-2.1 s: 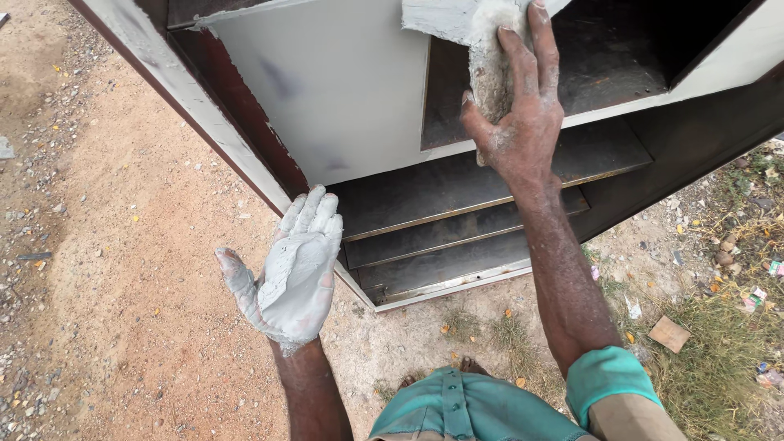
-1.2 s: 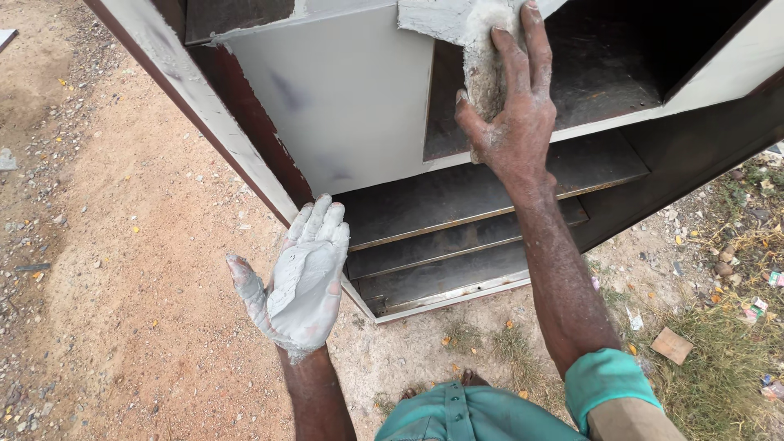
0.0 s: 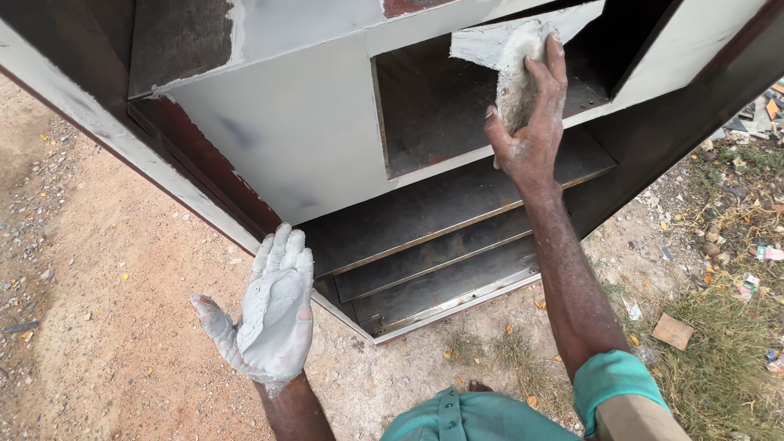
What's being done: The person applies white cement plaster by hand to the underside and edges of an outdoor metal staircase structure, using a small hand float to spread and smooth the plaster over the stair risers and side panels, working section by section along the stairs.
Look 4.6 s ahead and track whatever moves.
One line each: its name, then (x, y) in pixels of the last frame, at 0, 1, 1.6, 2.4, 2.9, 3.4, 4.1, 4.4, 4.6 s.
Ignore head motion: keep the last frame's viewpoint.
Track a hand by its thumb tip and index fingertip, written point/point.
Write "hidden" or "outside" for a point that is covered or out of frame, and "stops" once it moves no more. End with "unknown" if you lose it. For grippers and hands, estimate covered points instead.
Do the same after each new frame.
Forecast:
plaster-covered putty scraper: (521, 56) (500, 68) (510, 38) (508, 44) (549, 169) (502, 271) (633, 14) (391, 83) (390, 161)
left hand: (196, 305)/(271, 237) (197, 324)/(262, 249) (198, 330)/(261, 252) (198, 323)/(261, 247) (318, 259)/(368, 219) (401, 233)/(440, 204) (373, 313)/(400, 286) (362, 310)/(389, 278) (325, 300)/(356, 249)
right hand: (494, 109)/(531, 65) (491, 129)/(508, 70) (501, 109)/(523, 43) (501, 105)/(526, 40) (590, 196)/(532, 176) (518, 308)/(499, 257) (641, 62)/(603, 7) (481, 92)/(410, 66) (460, 185)/(402, 150)

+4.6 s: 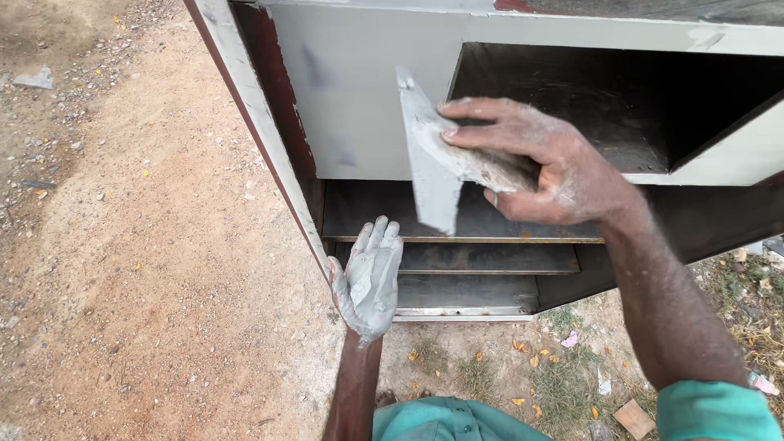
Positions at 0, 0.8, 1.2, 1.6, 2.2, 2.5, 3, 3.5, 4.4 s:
plaster-covered putty scraper: (443, 149) (543, 285) (462, 309) (535, 192) (489, 76) (484, 82) (506, 70) (512, 76) (497, 70)
left hand: (328, 259)/(373, 224) (431, 226)/(469, 231) (463, 234)/(472, 241) (259, 242)/(325, 204) (226, 227)/(305, 192) (226, 232)/(305, 197) (224, 233)/(306, 196) stops
right hand: (501, 196)/(459, 143) (544, 314)/(540, 284) (480, 350)/(474, 308) (527, 231)/(542, 189) (462, 133)/(508, 74) (460, 140)/(497, 86) (476, 132)/(517, 80) (482, 134)/(527, 86) (467, 136)/(503, 84)

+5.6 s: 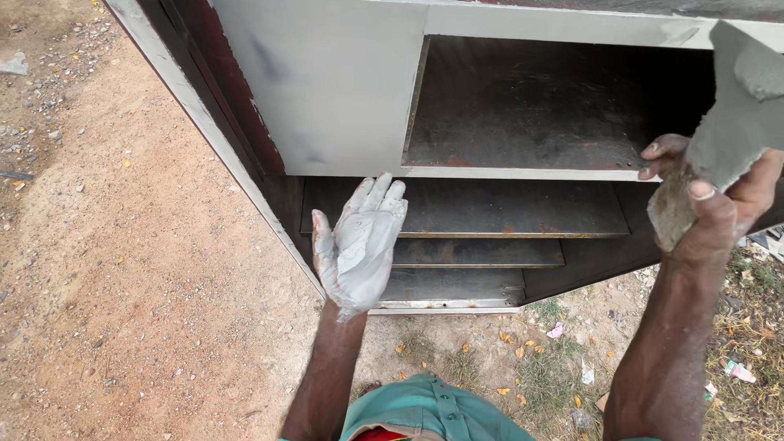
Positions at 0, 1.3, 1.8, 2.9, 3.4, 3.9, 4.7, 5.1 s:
plaster-covered putty scraper: (729, 129) (631, 96) (635, 98) (614, 68) (657, 109) (648, 79) (660, 71) (640, 128)
left hand: (309, 214)/(370, 179) (385, 258)/(409, 263) (353, 281)/(376, 285) (348, 286)/(374, 289) (358, 273)/(384, 276) (350, 289)/(375, 294) (360, 286)/(382, 291) (366, 266)/(393, 271)
right hand: (683, 182)/(705, 129) (588, 150)/(650, 105) (580, 152)/(637, 105) (572, 131)/(632, 76) (602, 164)/(661, 124) (596, 129)/(657, 95) (611, 128)/(673, 81) (596, 173)/(646, 124)

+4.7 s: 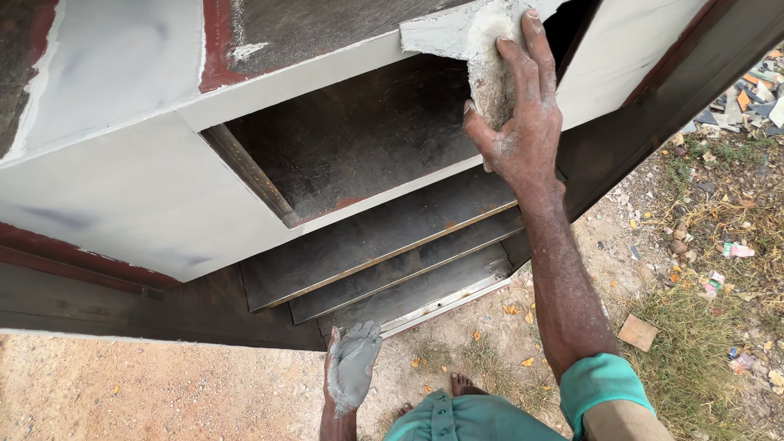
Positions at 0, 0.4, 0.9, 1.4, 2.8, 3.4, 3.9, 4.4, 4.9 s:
plaster-covered putty scraper: (490, 40) (502, 96) (469, 49) (497, 129) (572, 36) (439, 252) (456, 310) (583, 66) (541, 51)
left hand: (333, 332)/(360, 326) (330, 312)/(361, 303) (329, 329)/(358, 320) (336, 286)/(364, 267) (343, 323)/(373, 292) (310, 281)/(364, 231) (439, 221)/(461, 227) (385, 270)/(412, 266) (357, 332)/(385, 321)
right hand: (477, 106)/(503, 48) (486, 151)/(505, 91) (459, 117)/(482, 57) (493, 177)/(499, 134) (619, 84)/(569, 25) (485, 263)/(434, 254) (478, 343)/(466, 305) (561, 141)/(608, 75) (524, 107)/(561, 51)

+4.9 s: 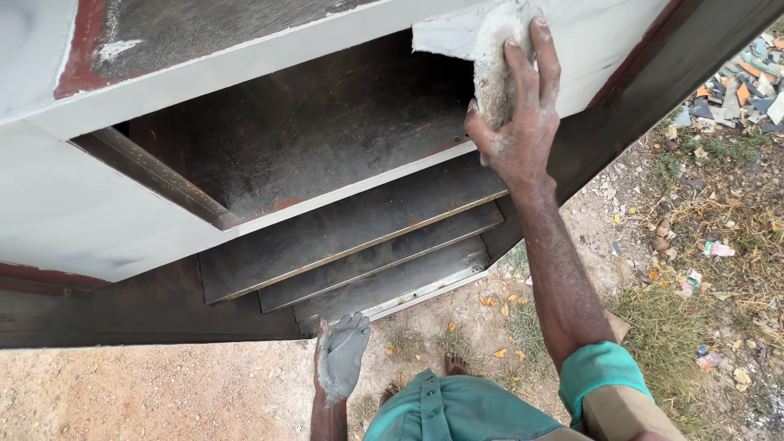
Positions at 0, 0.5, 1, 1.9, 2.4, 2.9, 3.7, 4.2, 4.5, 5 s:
plaster-covered putty scraper: (497, 44) (522, 14) (513, 30) (483, 23) (491, 23) (520, 58) (484, 20) (545, 148) (459, 242) (519, 151)
left hand: (320, 324)/(350, 314) (328, 311)/(358, 302) (327, 299)/(356, 289) (326, 314)/(355, 303) (325, 309)/(354, 299) (329, 288)/(356, 277) (324, 306)/(354, 292) (341, 233)/(384, 205) (373, 214)/(426, 188) (336, 225)/(386, 192)
right hand: (482, 104)/(515, 47) (499, 81)/(538, 20) (494, 108)/(529, 48) (469, 95)/(499, 31) (478, 99)/(509, 33) (500, 130)/(525, 63) (470, 92)/(499, 24) (560, 200)/(533, 145) (471, 289)/(461, 238) (525, 214)/(517, 145)

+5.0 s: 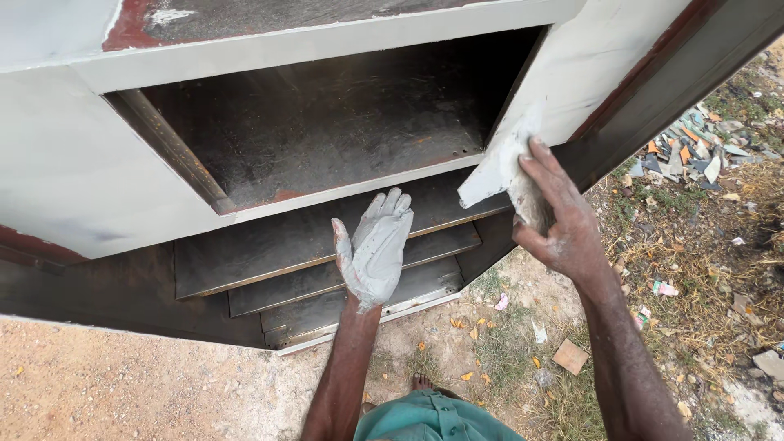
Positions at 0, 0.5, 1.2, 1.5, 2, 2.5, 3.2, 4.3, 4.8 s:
plaster-covered putty scraper: (514, 169) (381, 107) (509, 242) (475, 258) (384, 341) (332, 366) (335, 358) (317, 247) (314, 239)
left hand: (332, 225)/(383, 198) (336, 268)/(376, 244) (371, 224)/(429, 198) (356, 237)/(408, 222) (356, 285)/(388, 279) (221, 305)/(289, 296) (229, 337)/(284, 301) (25, 365)/(133, 304) outside/(127, 314)
right hand: (515, 227)/(514, 163) (465, 155)/(414, 92) (528, 261)/(495, 234) (492, 277)/(471, 259) (425, 326)/(373, 349) (374, 374)/(328, 371) (348, 412)/(332, 361) (312, 260)/(326, 229) (315, 260)/(328, 232)

